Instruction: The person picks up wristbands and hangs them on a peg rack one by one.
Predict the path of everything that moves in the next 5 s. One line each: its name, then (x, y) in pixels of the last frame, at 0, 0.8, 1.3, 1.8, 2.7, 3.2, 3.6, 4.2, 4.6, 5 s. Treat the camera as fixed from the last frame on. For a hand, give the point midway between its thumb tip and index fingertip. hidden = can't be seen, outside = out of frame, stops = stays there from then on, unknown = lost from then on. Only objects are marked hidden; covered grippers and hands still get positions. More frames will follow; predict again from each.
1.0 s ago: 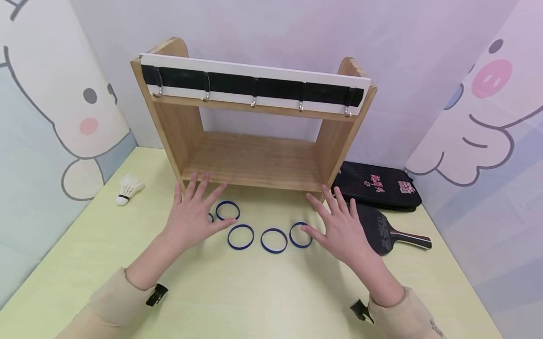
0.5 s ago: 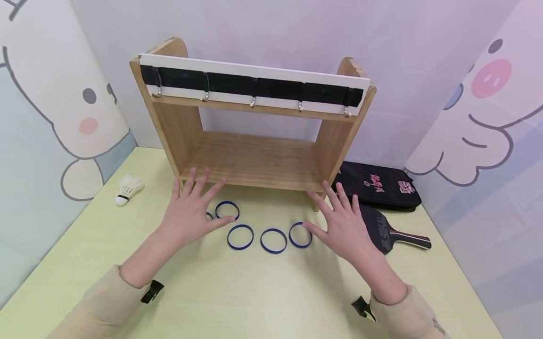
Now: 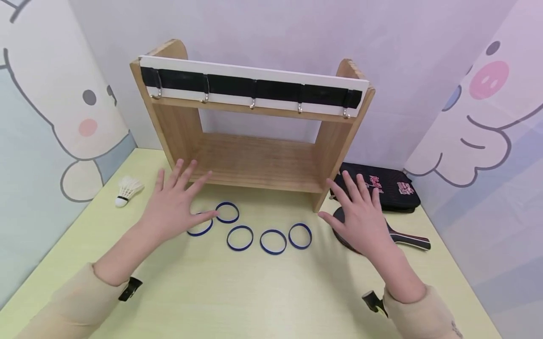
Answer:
blue wristband: (199, 224) (199, 224) (199, 224) (198, 225) (200, 221) (202, 212) (199, 192) (183, 147) (171, 122) (163, 105)
left hand: (211, 194) (189, 210) (192, 214) (192, 220) (192, 212) (192, 202) (189, 184) (167, 137) (148, 104) (139, 85)
right hand: (325, 199) (339, 183) (329, 176) stops

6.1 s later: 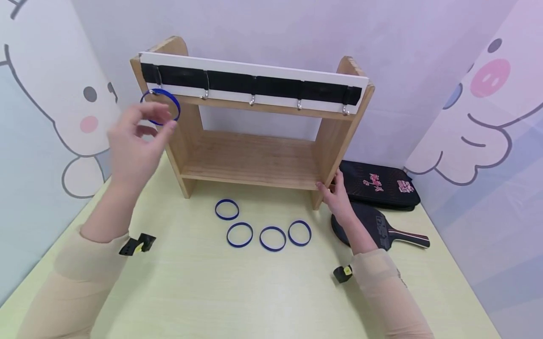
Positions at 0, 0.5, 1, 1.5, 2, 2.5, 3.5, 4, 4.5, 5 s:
blue wristband: (227, 209) (227, 209) (227, 209) (227, 209) (225, 209) (225, 209) (223, 208) (226, 195) (226, 171) (214, 131)
left hand: (167, 112) (207, 170) (220, 200) (220, 216) (216, 221) (215, 217) (220, 208) (219, 192) (210, 167) (193, 136)

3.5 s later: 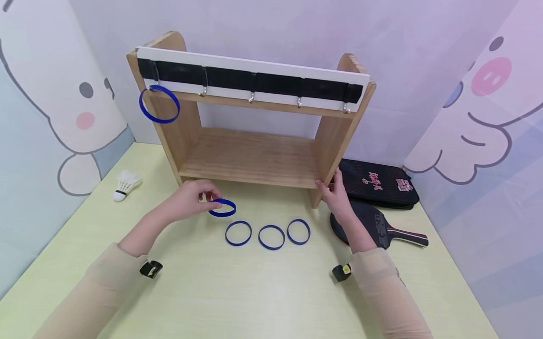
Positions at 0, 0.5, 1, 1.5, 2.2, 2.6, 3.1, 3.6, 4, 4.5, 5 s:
blue wristband: (221, 207) (225, 194) (224, 169) (212, 129) (199, 104) (201, 111) stops
left hand: (218, 206) (218, 190) (209, 165) (191, 134) (180, 111) (186, 120) (200, 143) (220, 174) (232, 201) (238, 220) (239, 226)

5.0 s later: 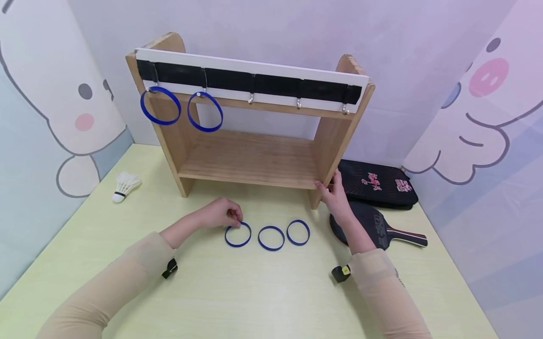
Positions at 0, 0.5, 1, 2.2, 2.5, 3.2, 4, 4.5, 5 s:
blue wristband: (238, 234) (238, 235) (239, 232) (251, 197) (256, 184) (251, 134) (247, 112) (249, 116) (250, 116)
left hand: (238, 227) (239, 226) (241, 224) (242, 190) (241, 177) (227, 135) (228, 117) (231, 127) (240, 151)

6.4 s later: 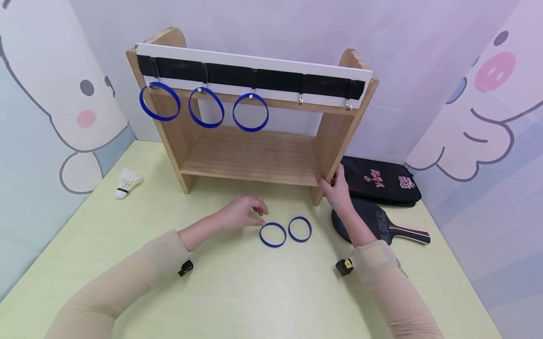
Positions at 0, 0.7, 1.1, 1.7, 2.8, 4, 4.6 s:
blue wristband: (273, 234) (273, 235) (271, 237) (267, 236) (272, 220) (285, 171) (294, 120)
left hand: (265, 222) (269, 230) (267, 230) (269, 226) (270, 210) (270, 156) (271, 117)

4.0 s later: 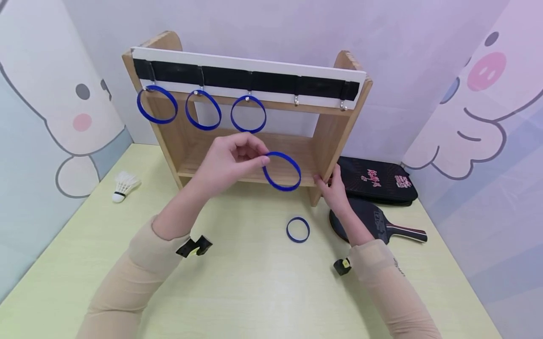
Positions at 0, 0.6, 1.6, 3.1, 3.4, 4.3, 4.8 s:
blue wristband: (282, 171) (290, 121) (287, 117) (295, 118) stops
left hand: (267, 157) (267, 118) (269, 121) (284, 221) (287, 227) (289, 233) (288, 228)

